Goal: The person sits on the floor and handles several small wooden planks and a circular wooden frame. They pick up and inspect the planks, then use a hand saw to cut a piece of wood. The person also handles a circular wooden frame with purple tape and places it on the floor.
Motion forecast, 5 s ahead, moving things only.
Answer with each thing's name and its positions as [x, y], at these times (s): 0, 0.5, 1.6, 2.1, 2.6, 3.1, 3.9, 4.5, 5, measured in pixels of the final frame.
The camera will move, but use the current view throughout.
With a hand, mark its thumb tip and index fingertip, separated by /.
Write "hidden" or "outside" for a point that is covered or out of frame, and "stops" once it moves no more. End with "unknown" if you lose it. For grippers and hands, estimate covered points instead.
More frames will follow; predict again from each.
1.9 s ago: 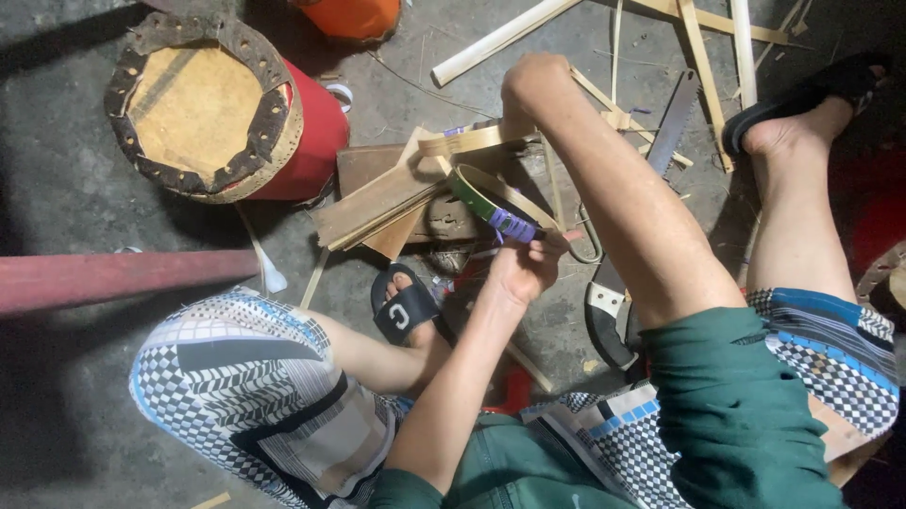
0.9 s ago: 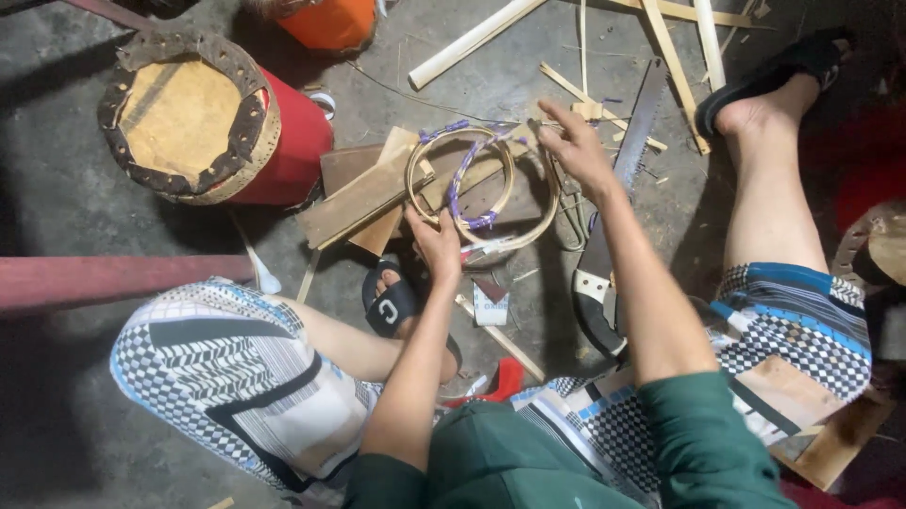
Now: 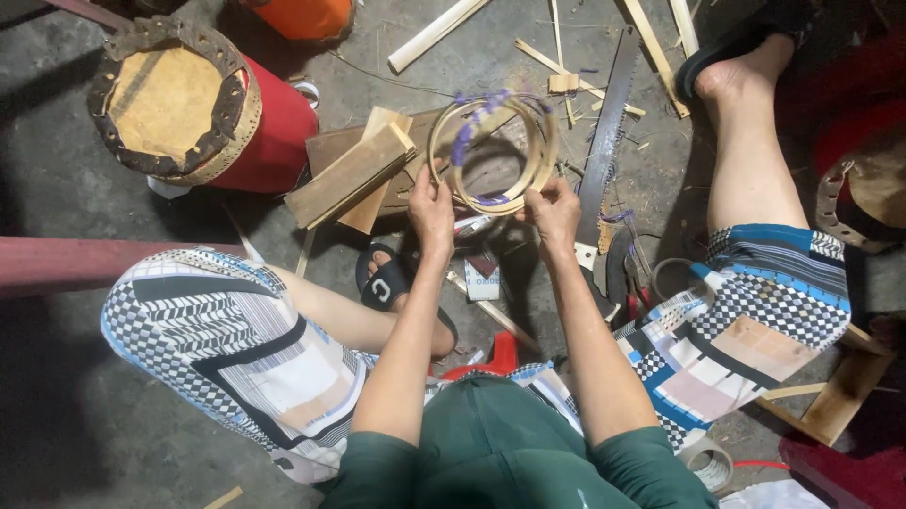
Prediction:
green-sided bamboo hoop with purple binding: [480, 150] [482, 147] [432, 132] [349, 63] [351, 87] stops
pale bamboo hoop with purple binding: [504, 153] [493, 142] [437, 126] [351, 57] [349, 74] stops
thin brown wooden plank: [347, 173] [347, 173] [347, 173] [347, 173] [359, 157] [356, 150] [504, 136] [501, 142] [499, 143]
yellowish wooden plank: [474, 130] [474, 130] [474, 130] [474, 130] [457, 132] [492, 159] [549, 122] [539, 136] [537, 131]
left hand: [445, 186]/[437, 159] [425, 151]/[451, 145] [400, 136]/[393, 132] [326, 82]/[320, 82] [360, 192]/[340, 154] [358, 172]/[348, 154] [506, 126]/[507, 99] stops
right hand: [528, 194]/[534, 187] [517, 189]/[527, 185] [549, 163]/[560, 155] [570, 202]/[573, 195] [473, 148]/[461, 125] [510, 177]/[520, 161] [543, 146]/[547, 136] [538, 150]/[534, 136] [536, 152]/[531, 140]

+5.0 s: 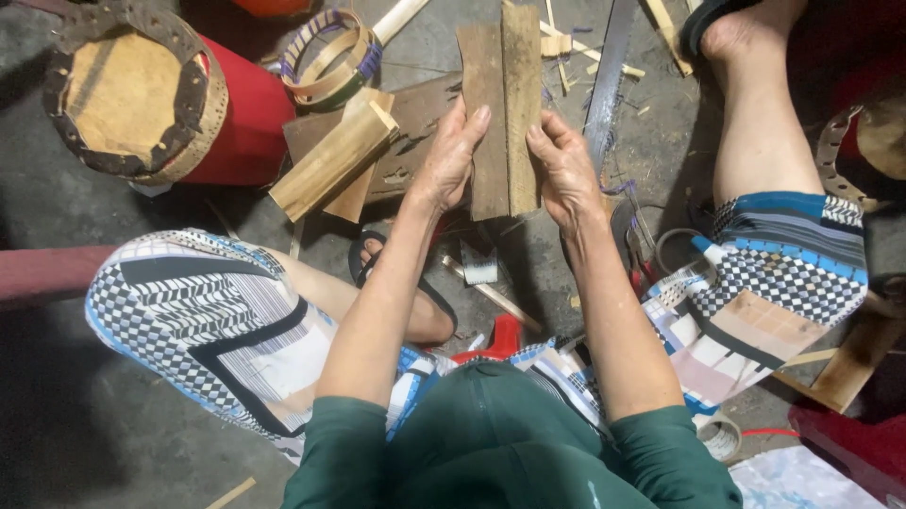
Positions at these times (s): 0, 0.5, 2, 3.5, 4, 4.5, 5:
thin brown wooden plank: [484, 123] [500, 113] [467, 164] [450, 142] [456, 149] stops
yellowish wooden plank: [522, 109] [523, 98] [478, 140] [465, 129] stops
left hand: [489, 108]/[491, 79] [520, 138]/[508, 103] [487, 183]/[489, 148] [469, 157]/[441, 123] [420, 172]/[401, 162] stops
right hand: [526, 129]/[521, 116] [509, 133]/[510, 112] [524, 157]/[548, 138] [515, 151]/[534, 128] [519, 148]/[538, 126] [518, 158]/[535, 129] [519, 157]/[536, 127]

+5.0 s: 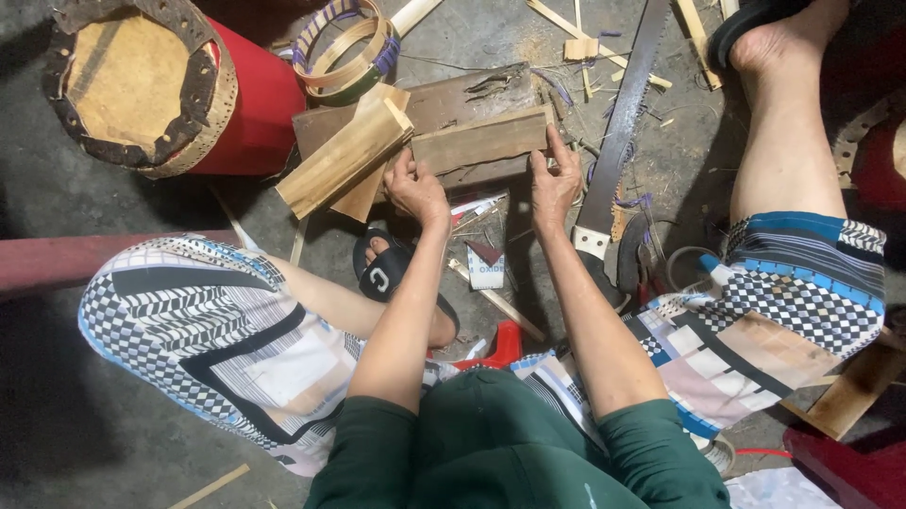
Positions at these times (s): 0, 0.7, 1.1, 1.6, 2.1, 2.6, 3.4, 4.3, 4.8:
right hand: [534, 155]/[554, 125] [531, 160]/[554, 128] [531, 159]/[561, 128] [529, 164]/[554, 133] [554, 173]/[585, 143] [544, 176]/[591, 132] [528, 170]/[566, 131] [534, 173]/[566, 136] [538, 173]/[576, 130]

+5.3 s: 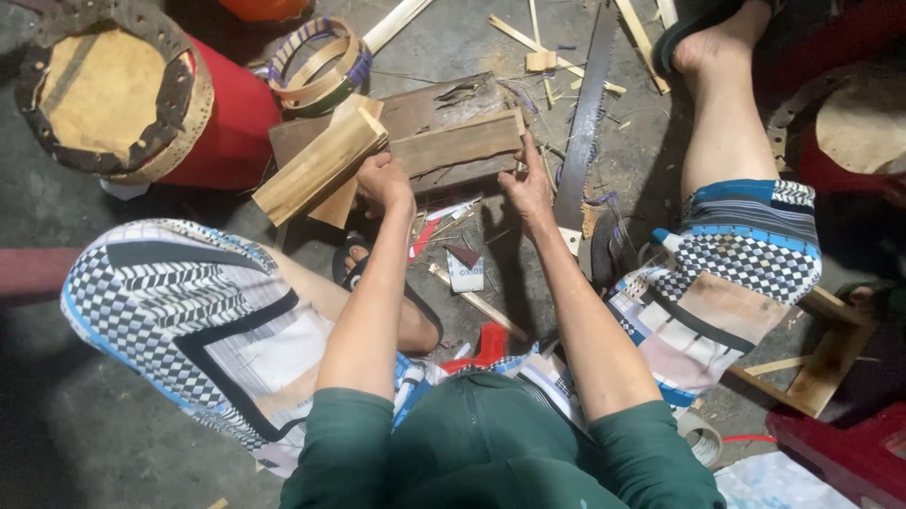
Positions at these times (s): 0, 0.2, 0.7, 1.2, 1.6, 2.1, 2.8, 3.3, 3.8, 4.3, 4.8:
hand saw with black handle: [580, 141] [580, 141] [580, 141] [580, 141] [580, 141] [576, 151] [580, 143] [591, 147] [529, 158] [517, 159] [519, 159]
left hand: [401, 160]/[393, 157] [400, 160]/[392, 157] [397, 162]/[389, 158] [398, 161]/[388, 155] [393, 162]/[385, 158] [393, 160]/[385, 158] [389, 162]/[375, 158] [473, 122]/[472, 112] stops
right hand: [501, 178]/[528, 131] [501, 181]/[528, 135] [499, 182]/[527, 134] [500, 181]/[527, 135] [500, 180]/[525, 134] [540, 251]/[567, 237] [559, 268]/[582, 250] [557, 258]/[564, 262] [530, 266]/[538, 259] [518, 266]/[527, 257] [523, 259]/[531, 256]

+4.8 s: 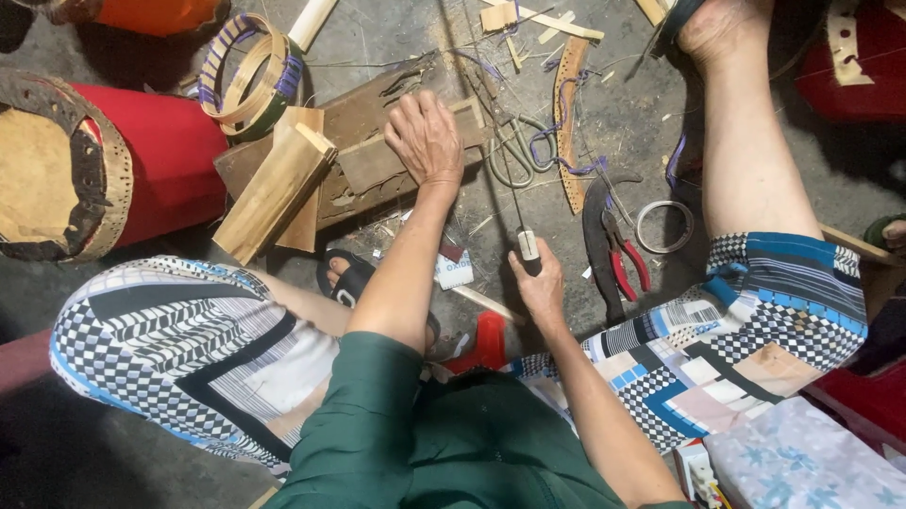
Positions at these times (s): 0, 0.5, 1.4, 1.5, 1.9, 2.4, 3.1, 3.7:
hand saw with black handle: [493, 146] [488, 143] [484, 137] [490, 152] [491, 153] [484, 134] [493, 158] [479, 114]
right hand: [512, 252]/[521, 246] [504, 252]/[515, 237] [495, 251]/[503, 246] [499, 259]/[508, 253] [496, 265]/[508, 253] [496, 246]/[506, 235] [500, 270]/[513, 257] [494, 231]/[498, 215]

